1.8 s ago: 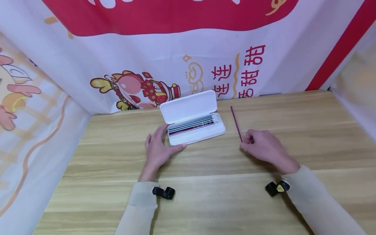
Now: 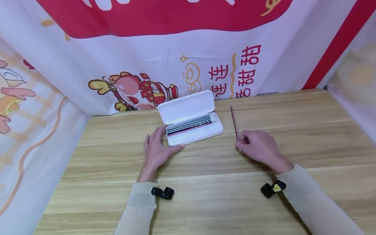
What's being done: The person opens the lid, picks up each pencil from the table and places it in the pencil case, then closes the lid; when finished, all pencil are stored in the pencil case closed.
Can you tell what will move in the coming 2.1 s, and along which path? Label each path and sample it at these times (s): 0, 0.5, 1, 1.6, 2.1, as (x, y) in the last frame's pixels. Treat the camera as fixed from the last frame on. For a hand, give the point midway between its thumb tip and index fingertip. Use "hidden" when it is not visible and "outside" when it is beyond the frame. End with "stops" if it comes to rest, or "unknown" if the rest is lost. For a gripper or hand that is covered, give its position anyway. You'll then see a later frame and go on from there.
red striped pencil: (236, 128) (236, 127) (236, 126) (235, 126) (207, 113)
right hand: (237, 145) (237, 145) (238, 144) (237, 143) (218, 128)

